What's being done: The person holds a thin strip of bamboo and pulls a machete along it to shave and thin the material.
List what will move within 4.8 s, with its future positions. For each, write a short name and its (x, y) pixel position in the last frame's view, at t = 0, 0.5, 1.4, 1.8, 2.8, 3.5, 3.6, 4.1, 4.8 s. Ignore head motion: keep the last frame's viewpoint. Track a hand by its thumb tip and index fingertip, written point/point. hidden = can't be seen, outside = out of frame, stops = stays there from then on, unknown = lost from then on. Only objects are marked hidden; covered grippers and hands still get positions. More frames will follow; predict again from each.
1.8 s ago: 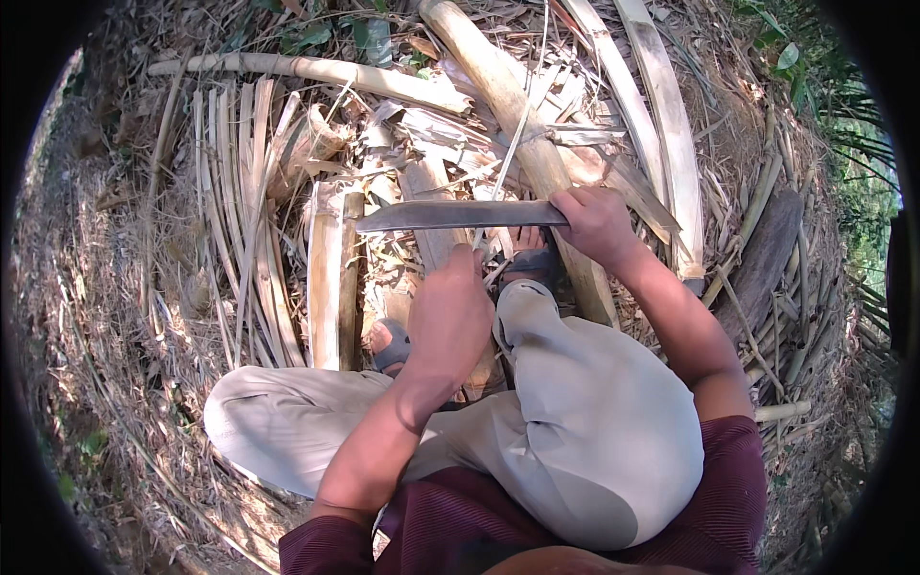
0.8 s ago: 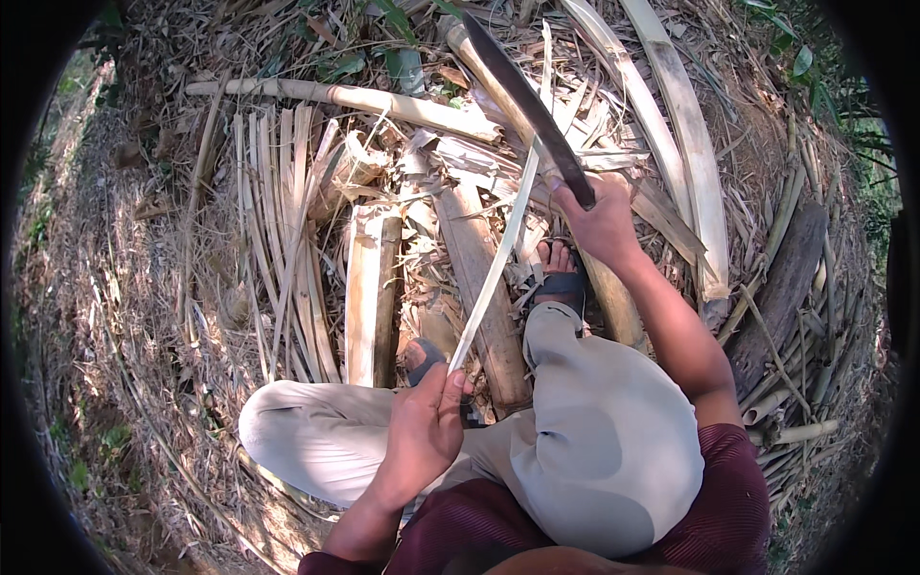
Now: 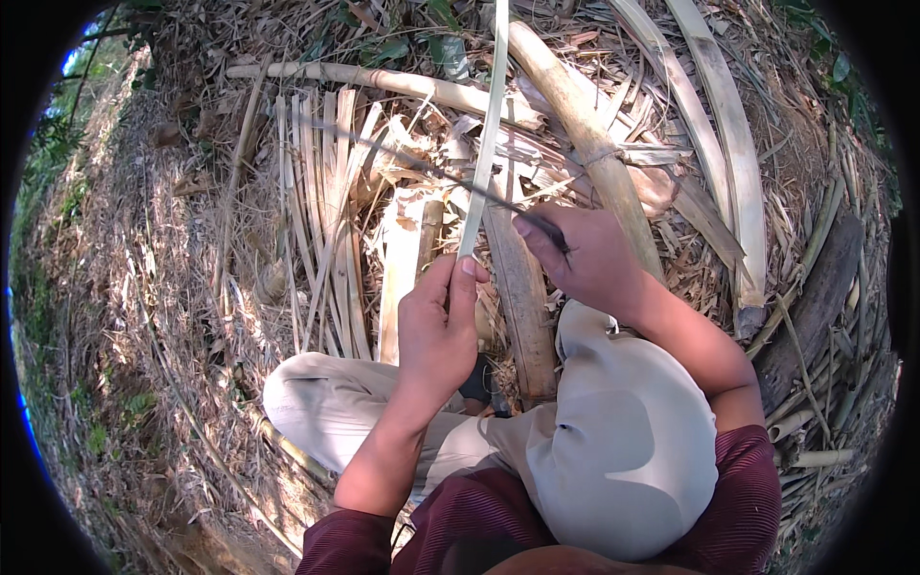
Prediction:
machete: (453, 178) (443, 275) (605, 47) (519, 87) (605, 53) (563, 89) (564, 86) (458, 107) (442, 194)
thin pale bamboo strip: (479, 194) (498, 209) (515, 218) (506, 208) (492, 180) (499, 239) (498, 238) (467, 188) (466, 239)
left hand: (471, 265)/(485, 277) (482, 286)/(490, 284) (449, 387)/(453, 398) (441, 388)/(443, 402) (424, 407)/(434, 424) (444, 430)/(454, 438) (447, 429)/(456, 432) (448, 292)/(468, 318) (468, 293)/(485, 318)
right hand: (514, 237)/(533, 224) (546, 244)/(547, 230) (636, 115)/(649, 120) (602, 109)/(614, 109) (593, 62)/(573, 95) (522, 109)/(539, 126) (521, 106)/(538, 123) (515, 198)/(522, 172) (554, 194)/(557, 188)

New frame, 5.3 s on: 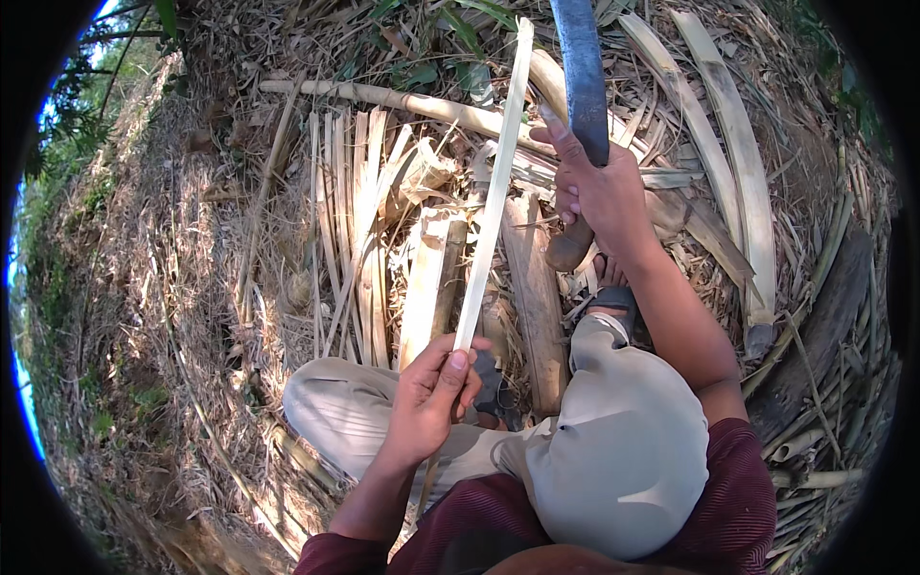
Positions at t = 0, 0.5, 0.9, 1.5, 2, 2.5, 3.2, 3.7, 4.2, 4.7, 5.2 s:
machete: (588, 115) (578, 123) (580, 123) (432, 257) (474, 179) (550, 113) (484, 190) (476, 202) (547, 106) (570, 174) (622, 169)
thin pale bamboo strip: (484, 252) (498, 269) (500, 265) (471, 288) (476, 276) (476, 276) (476, 285) (483, 283) (469, 290) (536, 286) (555, 275)
left hand: (463, 354)/(487, 351) (475, 366)/(492, 377) (487, 280)/(491, 300) (470, 255)/(479, 262) (466, 275)/(480, 290) (464, 294)/(480, 316) (461, 287)/(474, 307) (466, 299)/(481, 326) (458, 323)/(469, 355) (526, 282)/(539, 308) (555, 273)/(558, 299)
right hand: (551, 131)/(541, 158) (538, 155)/(538, 163) (533, 157)/(534, 165) (538, 238)/(531, 217) (558, 213)/(568, 206) (595, 182)/(604, 183) (558, 205)/(567, 203) (555, 209)/(566, 209) (590, 170)/(595, 167) (596, 222)/(604, 219) (640, 232)/(647, 217)

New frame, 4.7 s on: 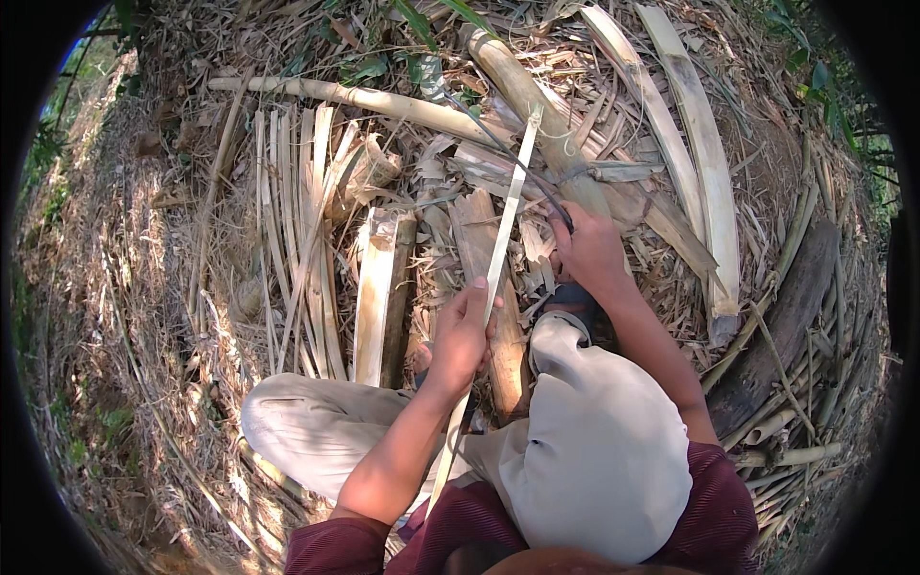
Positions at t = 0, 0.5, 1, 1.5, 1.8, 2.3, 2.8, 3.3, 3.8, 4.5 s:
machete: (523, 168) (578, 162) (549, 177) (528, 184) (492, 204) (477, 219) (469, 223) (485, 218) (519, 165) (387, 187)
thin pale bamboo strip: (490, 287) (510, 273) (496, 295) (496, 291) (489, 307) (505, 293) (497, 280) (492, 278) (474, 298) (382, 322)
left hand: (480, 283)/(494, 310) (509, 272)/(514, 298) (513, 226)/(514, 236) (517, 197)/(528, 205) (513, 219)/(519, 229) (520, 232)/(529, 248) (505, 241)/(519, 260) (496, 264)/(510, 284) (477, 241)/(491, 254) (410, 310)/(368, 254)
right hand: (551, 218)/(560, 214) (598, 226)/(604, 211) (587, 240)/(590, 208) (581, 243)/(577, 206) (576, 232)/(568, 202) (564, 235)/(566, 227) (568, 219)/(574, 210) (580, 208)/(583, 199) (562, 220)/(573, 214) (454, 208)/(449, 190)

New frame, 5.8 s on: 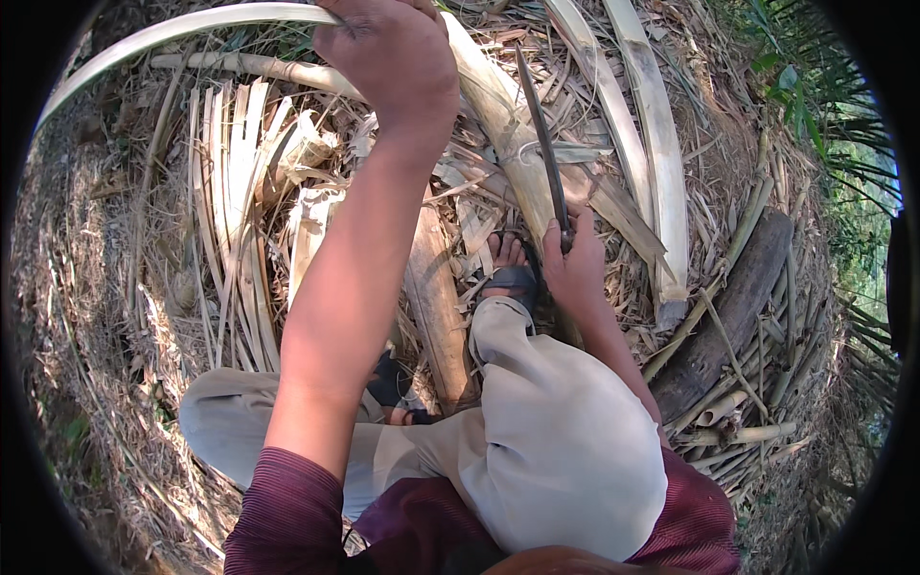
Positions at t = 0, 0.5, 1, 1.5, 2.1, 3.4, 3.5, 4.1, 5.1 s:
machete: (548, 155) (522, 157) (432, 166) (486, 159) (495, 143) (343, 286) (342, 280) (318, 265) (535, 91)
thin pale bamboo strip: (295, 11) (297, 21) (333, 215) (352, 289) (352, 289) (378, 236) (376, 234) (341, 234) (364, 281)
left hand: outside outside (272, 221)/(338, 172) (467, 289)/(468, 286) (373, 322)/(331, 291) (373, 288)/(391, 307) (369, 293)/(388, 312) (342, 270)/(375, 265) (357, 314)/(370, 290)
right hand: (553, 223)/(563, 209) (532, 229)/(541, 212) (487, 237)/(494, 206) (510, 220)/(521, 206) (520, 212)/(524, 208) (468, 251)/(457, 228) (476, 233)/(470, 212) (442, 275)/(436, 249) (515, 142)/(519, 169)

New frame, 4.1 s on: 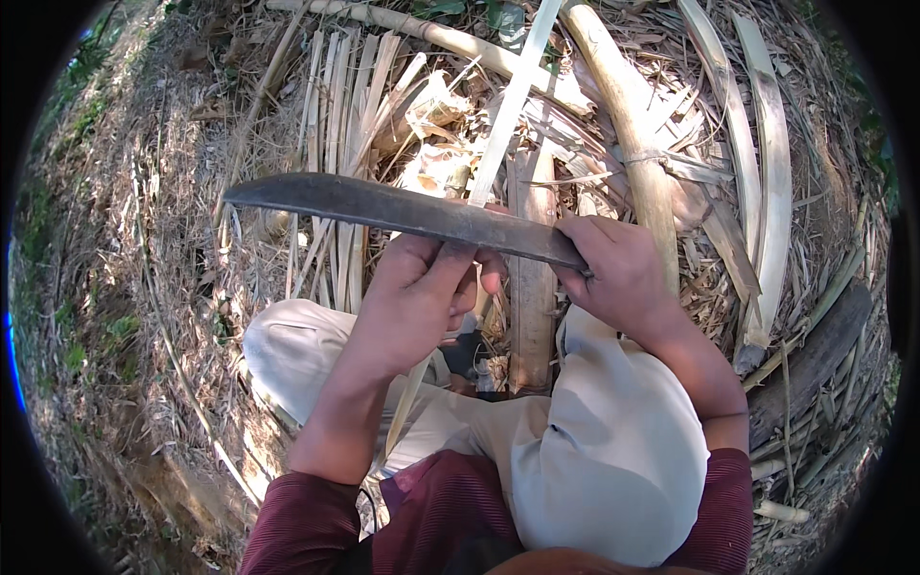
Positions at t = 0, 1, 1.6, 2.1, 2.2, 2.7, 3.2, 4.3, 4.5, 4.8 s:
machete: (438, 218) (674, 99) (70, 168) hidden hidden hidden (78, 95) (210, 320) (262, 327) (272, 315)
thin pale bamboo strip: (480, 191) (490, 244) hidden hidden hidden hidden (87, 373) (236, 266) (296, 264) (279, 250)
left hand: (475, 227)/(506, 230) (476, 275)/(492, 254) unknown
right hand: (560, 258)/(562, 230) (650, 145)/(648, 173) (215, 444)/(262, 294) unknown

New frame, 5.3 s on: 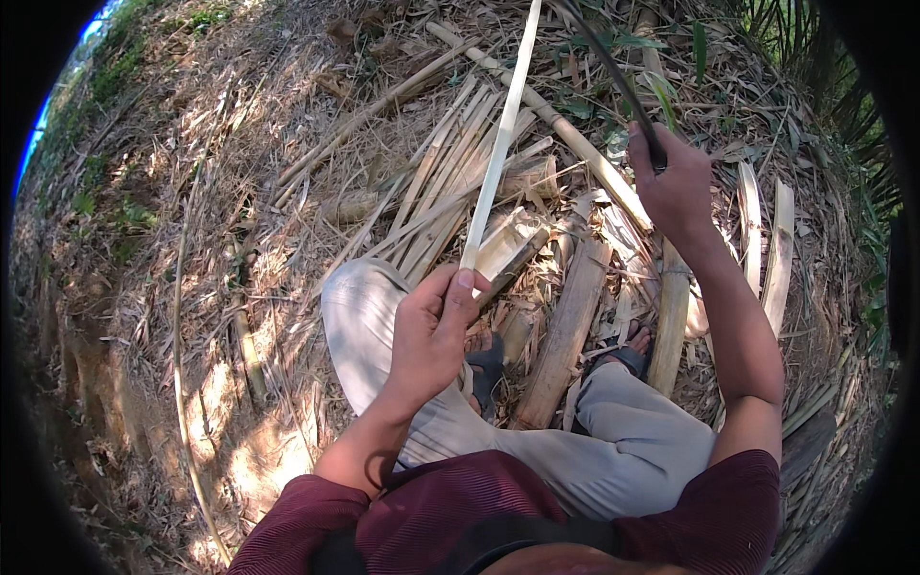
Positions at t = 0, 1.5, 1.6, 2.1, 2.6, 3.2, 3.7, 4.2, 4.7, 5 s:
machete: (621, 83) (577, 93) (570, 111) (558, 117) (529, 111) (383, 256) (419, 261) (609, 66) (538, 81) (421, 92)
thin pale bamboo strip: (476, 230) (467, 235) (472, 232) (479, 232) (471, 225) (453, 207) (474, 199) (435, 217) (464, 223) (455, 190)
left hand: (474, 274)/(493, 292) (465, 263)/(486, 264) (465, 260)/(490, 261) (471, 251)/(494, 253) (465, 250)/(482, 254) (453, 259)/(463, 256) (468, 256)/(481, 261) (428, 265)/(444, 251) (439, 262)/(450, 252) (450, 219)/(473, 234)
right hand: (628, 135)/(639, 145) (578, 147)/(589, 172) (549, 159)/(568, 185) (503, 162)/(530, 174) (493, 183)/(512, 200) (481, 267)/(504, 222) (533, 225)/(538, 206) (608, 111)/(609, 144) (493, 144)/(512, 170) (471, 202)/(504, 200)

